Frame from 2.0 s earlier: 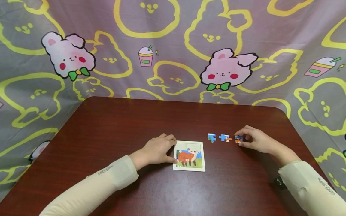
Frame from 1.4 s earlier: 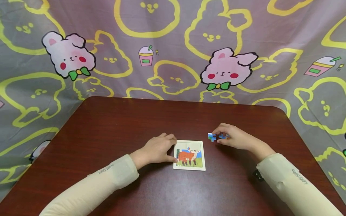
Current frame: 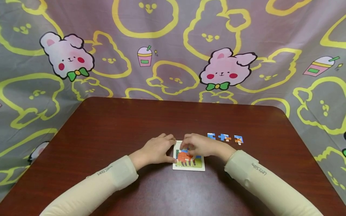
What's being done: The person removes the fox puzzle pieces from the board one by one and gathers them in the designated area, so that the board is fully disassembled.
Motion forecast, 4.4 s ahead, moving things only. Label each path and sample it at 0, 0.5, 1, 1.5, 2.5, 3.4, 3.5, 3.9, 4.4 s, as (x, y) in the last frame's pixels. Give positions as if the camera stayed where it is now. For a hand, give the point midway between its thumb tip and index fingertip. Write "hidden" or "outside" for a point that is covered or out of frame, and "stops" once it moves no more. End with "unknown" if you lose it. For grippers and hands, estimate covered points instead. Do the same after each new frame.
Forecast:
puzzle piece with green tree and fox back: (181, 154) (181, 154) (181, 154) (182, 154) (183, 155) (203, 149) (205, 148) (212, 147) (214, 147)
right hand: (183, 154) (184, 154) (184, 153) (183, 154) (184, 153) (205, 148) (207, 146) (214, 146) (216, 145)

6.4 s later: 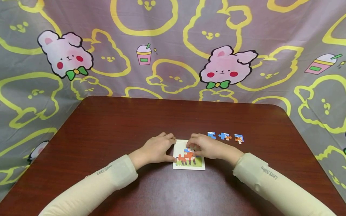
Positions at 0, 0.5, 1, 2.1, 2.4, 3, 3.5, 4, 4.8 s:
puzzle piece with blue sky and orange fox body: (189, 153) (189, 153) (190, 153) (190, 153) (193, 153) (204, 151) (219, 146) (227, 146) (229, 148)
right hand: (189, 152) (189, 152) (189, 151) (189, 150) (192, 150) (204, 147) (219, 142) (227, 141) (228, 144)

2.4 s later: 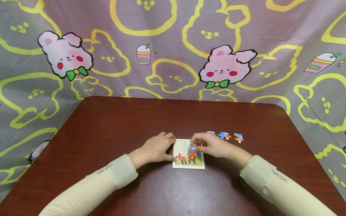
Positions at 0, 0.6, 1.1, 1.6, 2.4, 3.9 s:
puzzle piece with blue sky and orange fox body: (192, 152) (204, 150) (218, 145) (227, 145) (228, 147) hidden
right hand: (192, 149) (204, 146) (219, 141) (226, 140) (227, 144) (202, 149)

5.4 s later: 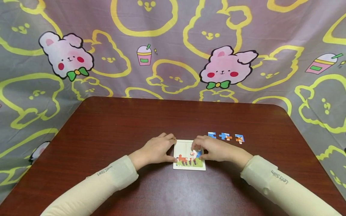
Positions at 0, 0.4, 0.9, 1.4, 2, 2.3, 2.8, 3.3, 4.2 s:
puzzle piece with white fox chin and blue edge: (197, 154) (197, 154) (197, 154) (198, 153) (204, 151) (209, 150) (221, 147) (237, 145) (243, 150)
right hand: (196, 156) (196, 156) (197, 154) (198, 153) (204, 151) (208, 150) (220, 147) (236, 144) (242, 149)

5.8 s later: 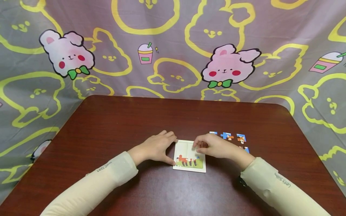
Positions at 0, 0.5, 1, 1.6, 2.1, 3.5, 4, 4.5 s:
puzzle corner piece with fox hind leg and grass: (181, 161) (181, 161) (181, 161) (180, 161) (181, 160) (189, 158) (198, 156) (210, 153)
right hand: (195, 151) (185, 157) (183, 159) (183, 160) (182, 159) (190, 155) (200, 153) (213, 151)

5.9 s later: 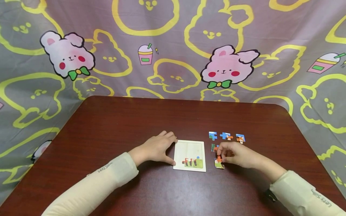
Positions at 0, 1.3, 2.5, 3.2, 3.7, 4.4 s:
right hand: (220, 159) (193, 160) stops

